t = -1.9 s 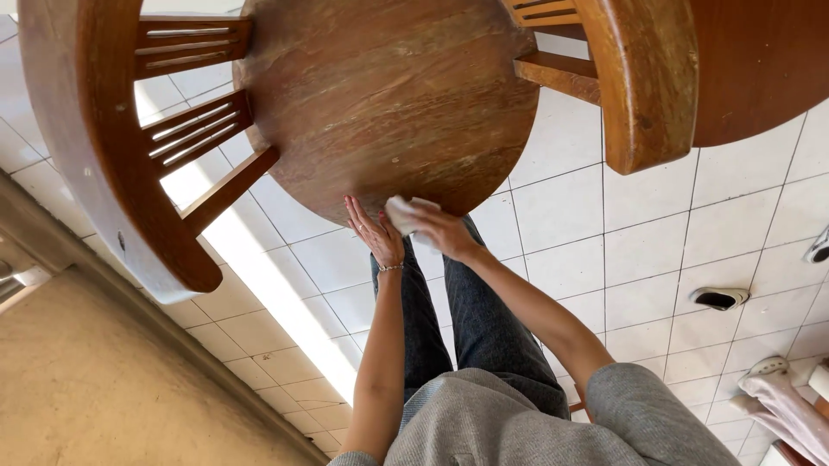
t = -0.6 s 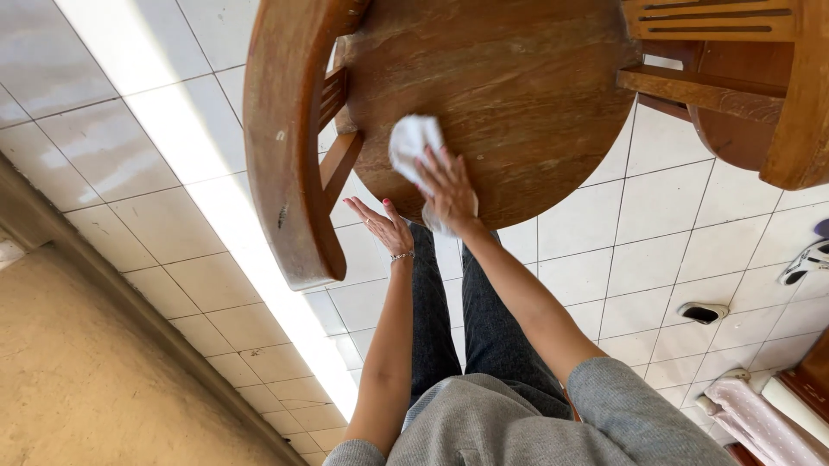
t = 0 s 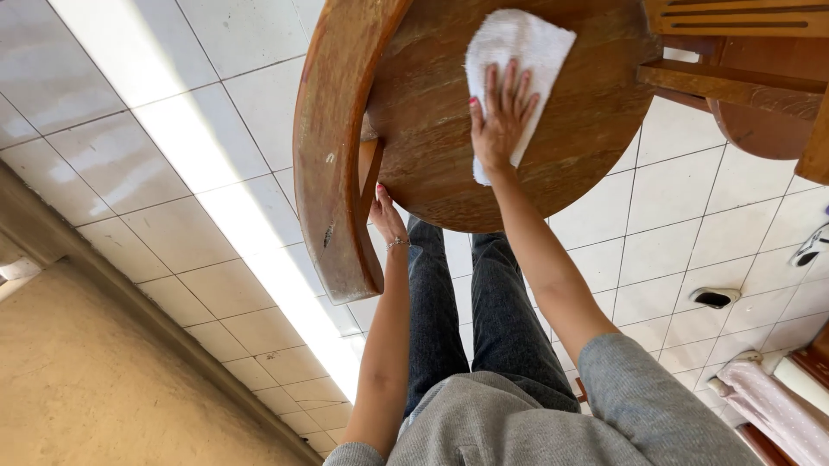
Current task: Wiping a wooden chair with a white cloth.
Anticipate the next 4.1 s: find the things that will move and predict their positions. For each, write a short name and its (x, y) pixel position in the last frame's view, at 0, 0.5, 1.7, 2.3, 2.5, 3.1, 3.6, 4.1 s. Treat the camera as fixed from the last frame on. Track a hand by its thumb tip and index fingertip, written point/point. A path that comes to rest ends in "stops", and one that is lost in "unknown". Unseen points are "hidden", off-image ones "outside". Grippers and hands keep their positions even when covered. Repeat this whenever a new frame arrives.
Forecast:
white cloth: (516, 78) (451, 211) (463, 35) outside outside outside (400, 53) (421, 59)
left hand: (376, 187)/(382, 183) (381, 201)/(377, 185) (395, 150)/(372, 137) (445, 125)/(383, 89) (449, 134)/(386, 92) (453, 136)/(390, 95) (452, 156)/(399, 115) (446, 156)/(409, 112)
right hand: (469, 98)/(491, 62) (470, 202)/(465, 193) (439, 57)/(441, 13) outside outside (394, 3)/outside (410, 48)/(406, 23) (404, 70)/(369, 51)

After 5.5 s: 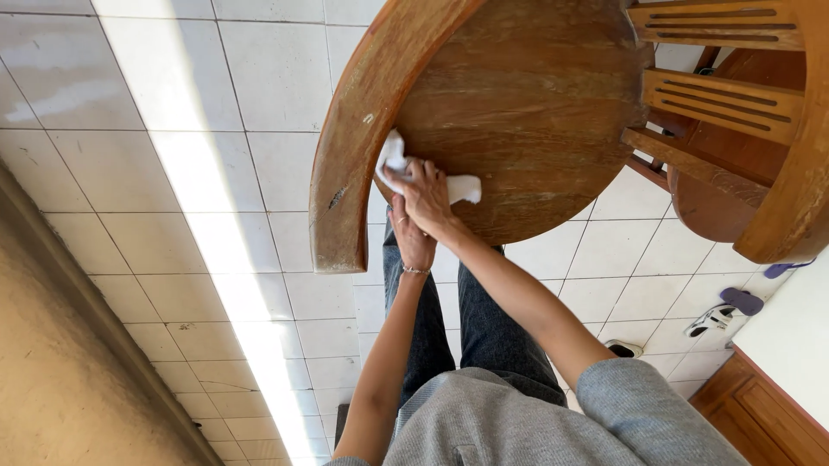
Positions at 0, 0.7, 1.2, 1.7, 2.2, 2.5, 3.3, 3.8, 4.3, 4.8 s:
white cloth: (421, 175) (432, 215) (484, 122) (475, 158) (411, 179) (476, 61) (495, 64) (500, 125) (475, 152) (511, 135)
left hand: (440, 217)/(413, 190) (404, 230)/(378, 224) (414, 221)/(396, 203) (416, 211)/(403, 186) (399, 176)/(378, 153) (414, 157)/(397, 131) (476, 175)/(416, 111) (468, 187)/(408, 122) (460, 180)/(406, 121) (468, 185)/(410, 121)
right hand: (403, 185)/(381, 171) (385, 215)/(385, 205) (446, 144)/(461, 114) (478, 151)/(480, 130) (407, 178)/(397, 156) (453, 59)/(460, 22) (469, 58)/(479, 16) (503, 128)/(523, 100) (460, 175)/(456, 145) (482, 173)/(489, 146)

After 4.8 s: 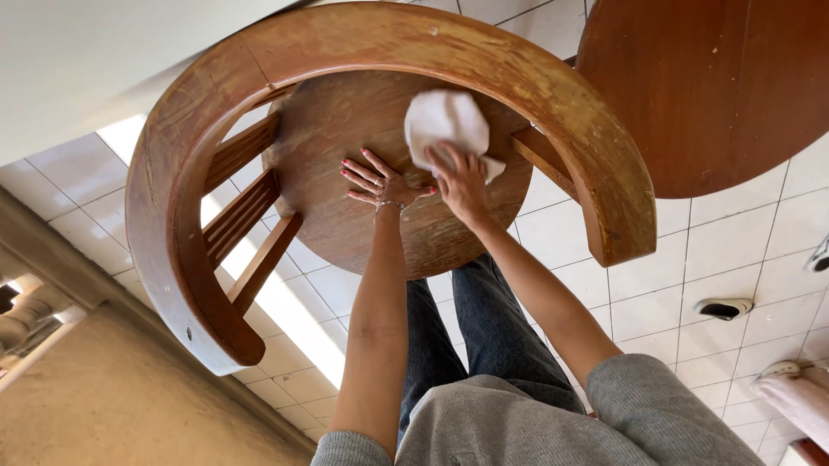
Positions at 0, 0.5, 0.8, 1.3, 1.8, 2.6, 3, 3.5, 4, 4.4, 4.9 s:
white cloth: (448, 129) (469, 96) (460, 121) (470, 88) (465, 198) (487, 231) (526, 210) (528, 208) (476, 259) (541, 187) (464, 285)
left hand: (434, 188)/(358, 152) (435, 181)/(354, 143) (435, 181)/(355, 144) (432, 182)/(352, 141) (431, 180)/(352, 140) (443, 274)/(417, 248) (465, 292)/(436, 274) (469, 294)/(445, 292) (462, 301)/(438, 298) (448, 304)/(425, 303) (442, 303)/(423, 305)
right hand: (438, 173)/(428, 149) (474, 106)/(483, 75) (454, 138)/(453, 106) (464, 104)/(477, 65) (466, 211)/(459, 187) (495, 231)/(482, 222) (520, 241)/(508, 211) (530, 251)/(519, 218) (485, 285)/(463, 267) (538, 215)/(533, 191) (477, 294)/(456, 301)

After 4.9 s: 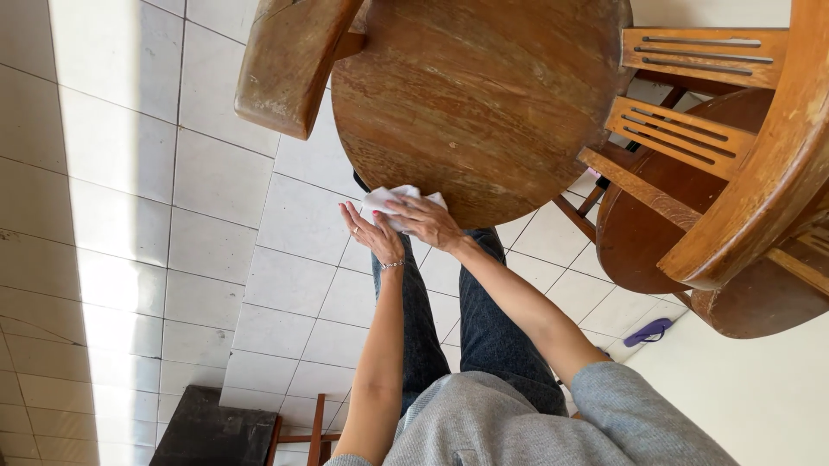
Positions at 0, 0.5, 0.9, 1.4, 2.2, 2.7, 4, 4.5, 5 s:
white cloth: (399, 207) (465, 118) (450, 169) (408, 117) (444, 87) (530, 144) (550, 68) (493, 17) (413, 68)
left hand: (374, 208)/(346, 202) (355, 201)/(354, 184) (320, 215)/(346, 188) (327, 202)/(354, 171) (364, 170)/(336, 168) (398, 154)/(377, 135) (410, 144)/(388, 122) (410, 143)/(388, 123) (412, 148)/(384, 130)
right hand: (402, 224)/(382, 217) (434, 138)/(452, 108) (441, 181)/(436, 172) (390, 137)/(388, 113) (429, 88)/(428, 63) (512, 140)/(547, 127) (539, 73)/(568, 41) (484, 35)/outside (422, 89)/(405, 60)

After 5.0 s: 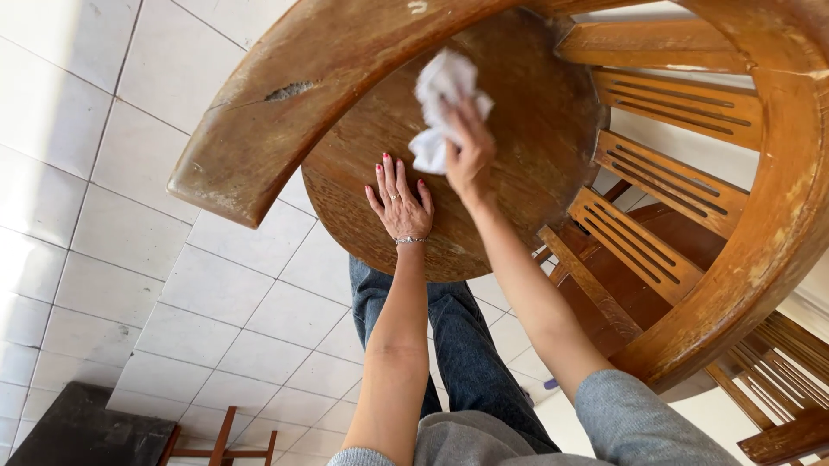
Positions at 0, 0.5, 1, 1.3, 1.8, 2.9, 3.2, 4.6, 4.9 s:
white cloth: (447, 109) (413, 137) (420, 158) (464, 161) (381, 225) (402, 245) (382, 271) (465, 220) (525, 182)
left hand: (420, 181)/(395, 158) (420, 188)/(394, 167) (420, 202)/(393, 182) (371, 253)/(351, 236) (319, 255)/(297, 237) (338, 263)/(328, 242) (334, 267)/(327, 251) (397, 222)/(366, 204) (441, 219)/(384, 179)
right hand: (449, 129)/(442, 99) (386, 140)/(376, 121) (368, 163)/(373, 152) (443, 146)/(455, 123) (396, 218)/(403, 201) (391, 262)/(390, 239) (381, 279)/(373, 270) (462, 232)/(461, 219) (503, 177)/(545, 172)

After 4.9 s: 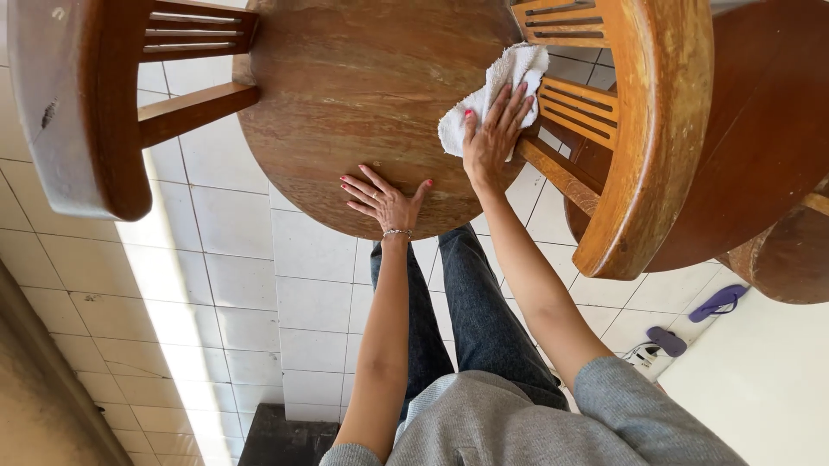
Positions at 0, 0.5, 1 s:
white cloth: (495, 104) (463, 93) (344, 113)
left hand: (429, 178)/(356, 165) (418, 199)/(355, 155) (413, 196)/(356, 157)
right hand: (471, 109)/(510, 82) (465, 105)/(473, 81) (360, 113)/(341, 101)

